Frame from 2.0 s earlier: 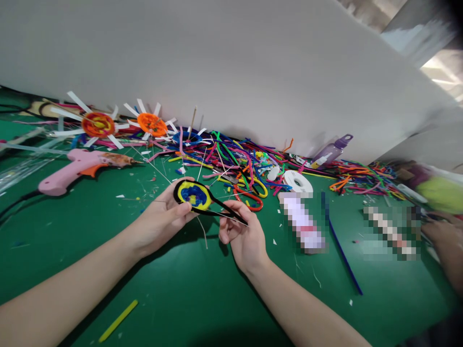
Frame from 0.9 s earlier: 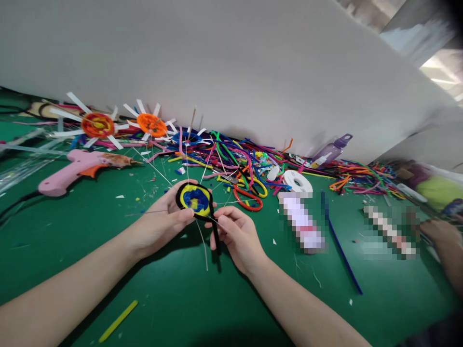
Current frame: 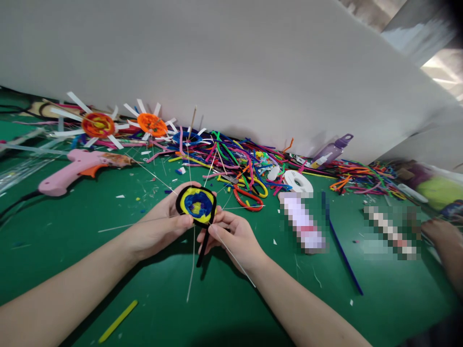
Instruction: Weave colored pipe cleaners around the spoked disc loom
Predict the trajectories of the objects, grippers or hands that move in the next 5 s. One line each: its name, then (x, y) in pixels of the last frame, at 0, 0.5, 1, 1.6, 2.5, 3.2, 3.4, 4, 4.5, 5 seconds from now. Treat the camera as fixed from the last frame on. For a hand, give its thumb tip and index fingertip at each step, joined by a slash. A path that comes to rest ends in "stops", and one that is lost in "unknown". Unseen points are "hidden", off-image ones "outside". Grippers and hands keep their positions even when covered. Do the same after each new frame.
black pipe cleaner: (208, 225) (204, 229) (206, 227) (207, 225) (210, 223) (210, 223) (210, 223) (211, 223) (218, 217) (217, 216)
left hand: (195, 216)/(201, 187) (197, 224)/(204, 190) (201, 222)/(200, 189) (203, 220)/(200, 188) (201, 216)/(209, 186) (204, 218)/(208, 186) (205, 219)/(206, 187) (204, 219)/(203, 187) (207, 222)/(195, 187) (204, 218)/(191, 187)
right hand: (209, 226)/(211, 228) (206, 233)/(207, 241) (207, 232)/(215, 233) (207, 229)/(215, 232) (210, 228)/(217, 230) (210, 228)/(217, 231) (212, 226)/(218, 230) (214, 223)/(217, 230) (224, 209)/(218, 216) (223, 208)/(223, 213)

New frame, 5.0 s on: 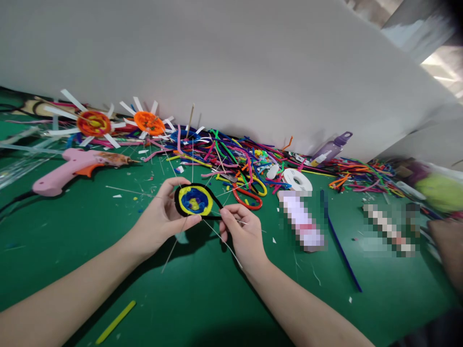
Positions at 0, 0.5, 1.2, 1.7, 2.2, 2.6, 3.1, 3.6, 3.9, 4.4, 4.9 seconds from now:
left hand: (202, 217)/(189, 186) (203, 213)/(189, 186) (199, 214)/(188, 185) (200, 213)/(188, 184) (193, 205)/(192, 188) (194, 212)/(197, 187) (195, 212)/(199, 188) (194, 207)/(194, 188) (193, 209)/(194, 182) (191, 215)/(198, 187) (194, 218)/(199, 188)
right hand: (222, 207)/(221, 212) (217, 214)/(220, 221) (215, 218)/(216, 221) (215, 218)/(216, 210) (216, 221)/(212, 214) (216, 218)/(221, 216) (214, 217)/(217, 216) (223, 213)/(215, 220) (209, 219)/(210, 221) (212, 219)/(213, 220) (209, 222)/(214, 225)

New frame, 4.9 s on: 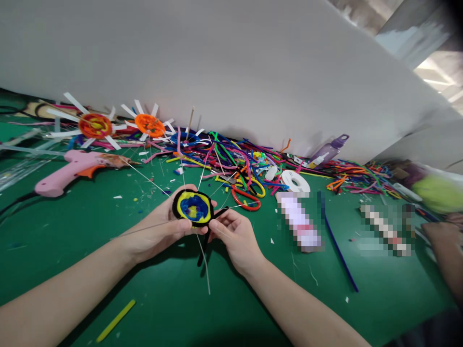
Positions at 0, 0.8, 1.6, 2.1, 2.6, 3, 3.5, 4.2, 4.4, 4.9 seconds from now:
blue and yellow spoked disc loom: (193, 207) (195, 206) (208, 197) (215, 195) (207, 212) (207, 206) (198, 206) (199, 202) stops
black pipe cleaner: (209, 221) (211, 218) (223, 209) (228, 210) (225, 219) (224, 217) (217, 217) (214, 214) stops
left hand: (193, 218)/(198, 190) (199, 219)/(198, 191) (196, 207)/(200, 185) (201, 209)/(204, 206) (204, 221)/(211, 219) (204, 217)/(209, 219) (210, 216)/(209, 199) (203, 211)/(201, 188) (201, 209)/(200, 188) (202, 207)/(201, 186)
right hand: (208, 222)/(213, 225) (209, 220)/(212, 218) (223, 207)/(224, 207) (227, 213)/(228, 219) (221, 222)/(213, 229) (216, 221)/(214, 227) (217, 214)/(217, 217) (213, 214)/(214, 216) (211, 218)/(212, 213) (214, 218)/(213, 215)

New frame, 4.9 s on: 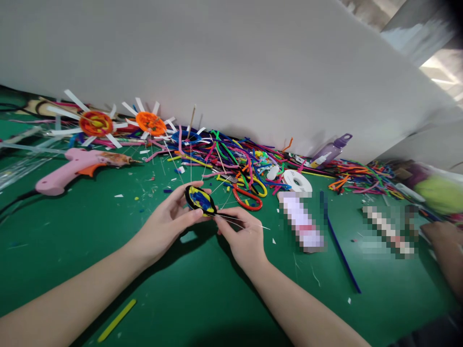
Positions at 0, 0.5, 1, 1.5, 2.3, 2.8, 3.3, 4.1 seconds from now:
blue and yellow spoked disc loom: (201, 200) (199, 203) (204, 201) (201, 199) (213, 192) (212, 192) (210, 194) (207, 198)
black pipe cleaner: (217, 213) (215, 220) (224, 211) (220, 215) (224, 215) (227, 209) (225, 210) (222, 209)
left hand: (204, 207)/(203, 186) (200, 201)/(204, 192) (190, 196)/(200, 174) (189, 195)/(187, 190) (190, 209)/(200, 195) (190, 209)/(199, 196) (194, 205)/(199, 190) (196, 210)/(202, 194)
right hand: (217, 218)/(215, 215) (217, 225)/(213, 223) (226, 216)/(222, 213) (221, 222)/(217, 219) (223, 220)/(221, 219) (228, 215)/(225, 214) stops

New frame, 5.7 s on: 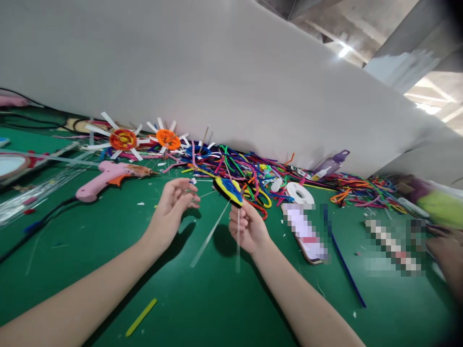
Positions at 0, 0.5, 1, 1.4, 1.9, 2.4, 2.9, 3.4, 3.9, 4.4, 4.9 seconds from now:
blue and yellow spoked disc loom: (229, 191) (217, 204) (212, 211) (201, 212) (206, 189) (217, 199) (217, 210) (211, 220) (209, 218) stops
black pipe cleaner: (234, 202) (231, 215) (229, 214) (223, 213) (228, 194) (230, 211) (229, 223) (225, 233) (224, 227) (221, 224) (221, 223)
left hand: (193, 194)/(192, 183) (193, 194)/(187, 177) (205, 214)/(213, 195) (202, 207)/(207, 199) (197, 195)/(202, 210) (207, 205)/(212, 225) (208, 209)/(208, 238) (214, 216)/(221, 210) (214, 211)/(224, 213) (210, 208)/(214, 230) (210, 207)/(214, 231)
right hand: (242, 199)/(244, 212) (237, 207)/(238, 218) (231, 212)/(231, 218) (223, 215)/(221, 217) (227, 199)/(226, 200) (231, 208)/(230, 216) (230, 222)/(230, 234) (229, 233)/(229, 242) (227, 226)/(227, 237) (223, 225)/(226, 233) (224, 227)/(223, 232)

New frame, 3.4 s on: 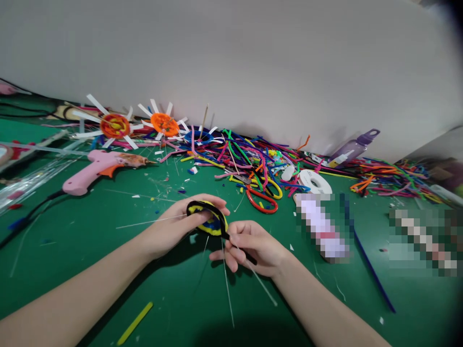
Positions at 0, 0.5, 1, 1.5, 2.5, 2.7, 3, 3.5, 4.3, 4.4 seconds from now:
blue and yellow spoked disc loom: (208, 218) (206, 215) (203, 212) (203, 212) (215, 200) (218, 199) (218, 200) (212, 204) (212, 206) (213, 208)
black pipe cleaner: (226, 235) (226, 228) (222, 222) (223, 220) (228, 214) (228, 214) (227, 215) (225, 220) (232, 217) (232, 219)
left hand: (213, 213)/(222, 205) (212, 207)/(226, 208) (208, 203)/(214, 229) (208, 202)/(213, 231) (205, 197)/(213, 216) (207, 203)/(217, 214) (212, 207)/(221, 191) (214, 221)/(216, 189) (212, 217)/(209, 194) (211, 214)/(210, 197)
right hand: (231, 237)/(232, 246) (229, 227)/(230, 240) (224, 224)/(229, 233) (226, 226)/(225, 232) (230, 217)/(231, 226) (229, 218)/(231, 226) (228, 218)/(231, 227) (225, 221)/(230, 232) (235, 222)/(234, 226) (237, 225)/(234, 229)

